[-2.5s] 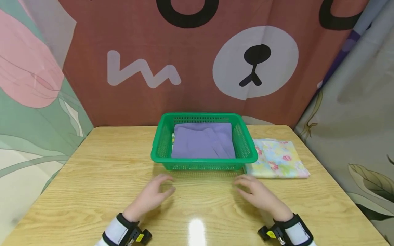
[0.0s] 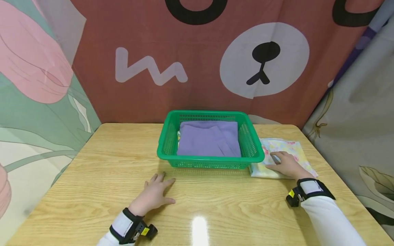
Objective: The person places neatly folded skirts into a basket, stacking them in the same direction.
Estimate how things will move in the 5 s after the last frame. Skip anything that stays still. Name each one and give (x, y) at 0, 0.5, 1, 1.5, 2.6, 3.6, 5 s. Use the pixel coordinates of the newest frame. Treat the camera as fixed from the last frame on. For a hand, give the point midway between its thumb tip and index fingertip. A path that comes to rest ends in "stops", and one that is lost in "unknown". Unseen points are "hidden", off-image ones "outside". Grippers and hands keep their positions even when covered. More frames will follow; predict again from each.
folded pastel floral skirt: (283, 158) (283, 158) (281, 159) (285, 167) (291, 187) (292, 203) (247, 207)
right hand: (269, 160) (265, 162) (267, 165) (272, 173) (281, 189) (276, 206) (229, 214)

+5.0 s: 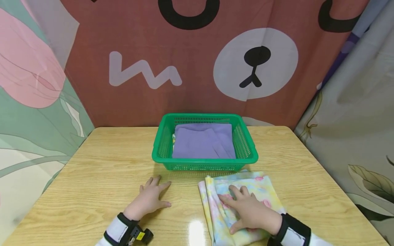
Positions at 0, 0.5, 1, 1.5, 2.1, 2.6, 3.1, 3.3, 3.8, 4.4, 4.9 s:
folded pastel floral skirt: (243, 207) (234, 207) (222, 206) (213, 205) (207, 205) stops
right hand: (224, 215) (216, 213) (202, 211) (192, 210) (185, 210) (188, 207) (230, 190) (239, 185) (243, 183) (234, 183) (229, 187)

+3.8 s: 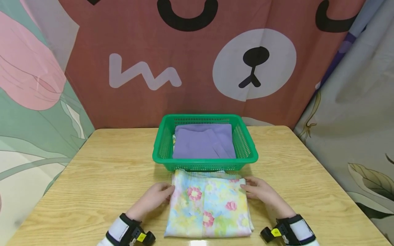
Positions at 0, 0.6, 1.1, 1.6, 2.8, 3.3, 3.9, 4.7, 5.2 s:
folded pastel floral skirt: (209, 203) (209, 203) (209, 203) (210, 204) (210, 199) (211, 198) (212, 195) (208, 183) (207, 156)
left hand: (177, 190) (179, 186) (189, 190) (189, 189) (183, 180) (182, 178) (182, 176) (178, 172) (173, 154)
right hand: (243, 182) (235, 183) (230, 187) (228, 189) (231, 186) (234, 181) (236, 179) unknown

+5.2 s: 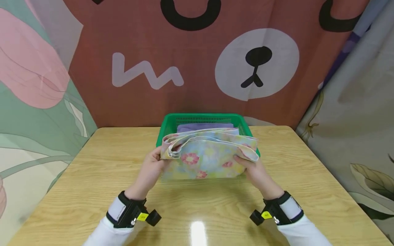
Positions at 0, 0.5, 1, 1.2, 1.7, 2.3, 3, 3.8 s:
folded pastel floral skirt: (209, 155) (210, 140) (210, 139) (209, 139) (208, 137) (206, 138) (205, 142) (204, 142)
left hand: (175, 153) (175, 137) (179, 138) (180, 140) (181, 132) (184, 134) (181, 141) (183, 145)
right hand: (235, 150) (237, 137) (235, 137) (233, 136) (229, 134) (223, 140) (225, 143) (231, 142)

